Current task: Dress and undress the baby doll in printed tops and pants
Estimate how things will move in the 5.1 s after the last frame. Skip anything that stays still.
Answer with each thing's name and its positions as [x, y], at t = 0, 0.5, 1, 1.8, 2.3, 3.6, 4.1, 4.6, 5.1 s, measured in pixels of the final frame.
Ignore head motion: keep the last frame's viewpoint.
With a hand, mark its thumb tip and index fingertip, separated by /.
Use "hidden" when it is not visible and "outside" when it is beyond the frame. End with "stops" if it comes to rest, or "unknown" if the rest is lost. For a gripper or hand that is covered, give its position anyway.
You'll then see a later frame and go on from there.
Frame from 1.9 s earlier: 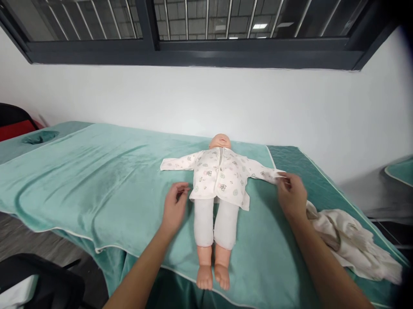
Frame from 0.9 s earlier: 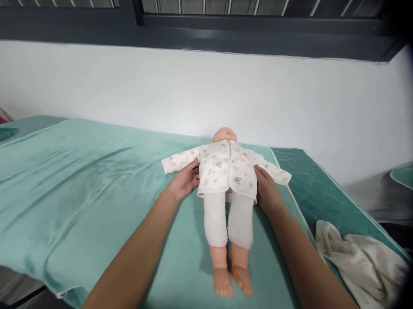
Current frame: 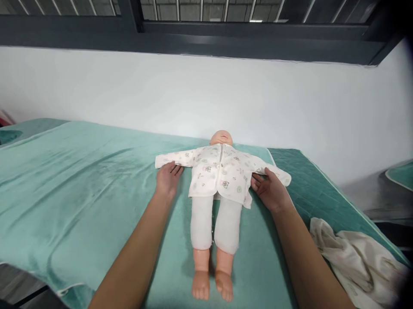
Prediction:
white printed baby top: [221, 172] [222, 171] [221, 170] [220, 167] [221, 169] [187, 167] stops
white printed baby pants: [358, 264] [358, 264] [358, 264] [358, 264] [358, 264] [339, 247] outside hidden hidden
left hand: [175, 163]/[173, 162] [166, 163]/[153, 160] [169, 164]/[159, 155] [191, 195]/[193, 195] [192, 200]/[196, 190] [181, 216]/[176, 215] unknown
right hand: [263, 168]/[258, 167] [277, 173]/[273, 172] [274, 179]/[280, 171] [249, 207]/[245, 199] [252, 215]/[249, 201] [392, 284]/[412, 305] unknown

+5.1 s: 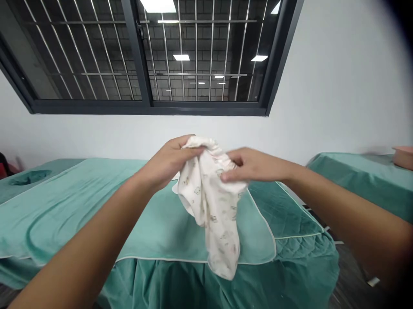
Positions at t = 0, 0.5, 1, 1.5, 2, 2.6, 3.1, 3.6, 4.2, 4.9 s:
white printed baby pants: [213, 197] [216, 201] [215, 209] [211, 231] [211, 231] [214, 216] [210, 198] [206, 195] stops
left hand: [208, 150]/[209, 151] [214, 174]/[218, 173] [212, 197]/[216, 191] [216, 206]/[216, 206] [220, 210]/[219, 213] [214, 196]/[216, 194] [211, 176]/[211, 175] [204, 177]/[204, 178] [201, 178]/[203, 178] [205, 182]/[206, 178]
right hand: [221, 182]/[221, 178] [227, 165]/[223, 167] [222, 170]/[212, 172] [223, 217]/[222, 218] [222, 210]/[223, 216] [227, 194]/[226, 194] [223, 178]/[221, 178] [210, 182]/[207, 176] [207, 180]/[205, 179] [207, 175]/[205, 176]

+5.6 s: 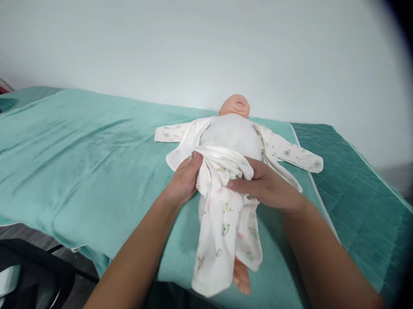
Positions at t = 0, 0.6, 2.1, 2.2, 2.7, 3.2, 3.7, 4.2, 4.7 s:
baby doll: [230, 142] [230, 142] [230, 142] [230, 142] [230, 142] [230, 142] [229, 151] stops
white printed baby pants: [225, 216] [222, 208] [235, 286] [230, 281] [230, 272] [214, 246] [219, 207] [223, 223] [223, 229]
left hand: [204, 154]/[217, 153] [211, 163]/[216, 154] outside/[214, 282] outside/[200, 282] [192, 270]/[201, 263] [185, 210]/[186, 202] [193, 168]/[199, 162] [184, 165]/[197, 166] [206, 192]/[207, 189]
right hand: [227, 182]/[219, 173] [223, 184]/[216, 174] [232, 222]/[226, 217] [229, 224]/[225, 217] [227, 217]/[222, 218] [234, 211]/[231, 218] [232, 175]/[230, 177] [244, 197]/[237, 189] [238, 198]/[241, 208]

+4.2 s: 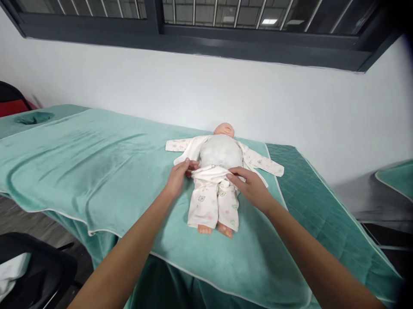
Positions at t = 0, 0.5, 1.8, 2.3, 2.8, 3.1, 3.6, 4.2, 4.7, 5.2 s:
white printed baby pants: [214, 197] [214, 199] [215, 187] [213, 189] [214, 188] [214, 189] [213, 188] [212, 187] [214, 190] [214, 190]
left hand: [191, 162]/[199, 164] [204, 178]/[205, 178] [204, 150]/[202, 153] [201, 147]/[199, 152] [198, 162]/[202, 155] [199, 161]/[201, 157] [200, 158]/[202, 156] [202, 159]/[203, 156] [200, 158]/[202, 156] [201, 155]/[199, 160]
right hand: [226, 177]/[223, 176] [222, 177]/[224, 185] [236, 147]/[236, 151] [238, 155]/[236, 153] [239, 162]/[239, 163] [237, 165]/[238, 164] [236, 162]/[236, 161] [235, 166]/[235, 162] [238, 162]/[244, 165] [234, 165]/[237, 164]

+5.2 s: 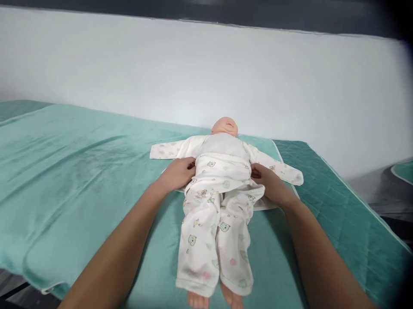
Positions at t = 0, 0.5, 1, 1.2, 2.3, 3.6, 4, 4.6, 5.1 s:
left hand: [197, 167]/[195, 173] [203, 168]/[209, 160] [205, 171]/[210, 161] [204, 172]/[210, 163] unknown
right hand: [243, 179]/[247, 176] [248, 172]/[249, 169] [250, 177]/[245, 170] [250, 185]/[243, 173] [243, 181]/[237, 174] [246, 181]/[239, 166] [243, 178]/[237, 168] [242, 176]/[236, 164] [244, 174]/[239, 167]

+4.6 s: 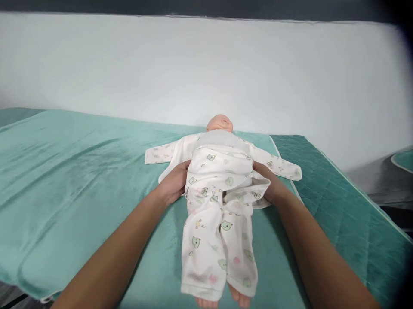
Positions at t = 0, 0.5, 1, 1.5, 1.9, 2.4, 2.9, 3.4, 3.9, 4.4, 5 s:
left hand: [206, 175]/[208, 164] [203, 169]/[206, 161] [196, 168]/[202, 164] [201, 168]/[205, 160] [200, 167]/[199, 161] [202, 164]/[204, 160] [195, 165]/[197, 160] [207, 155]/[211, 153] [222, 161]/[211, 157] [206, 137]/[198, 141] [209, 141]/[212, 140]

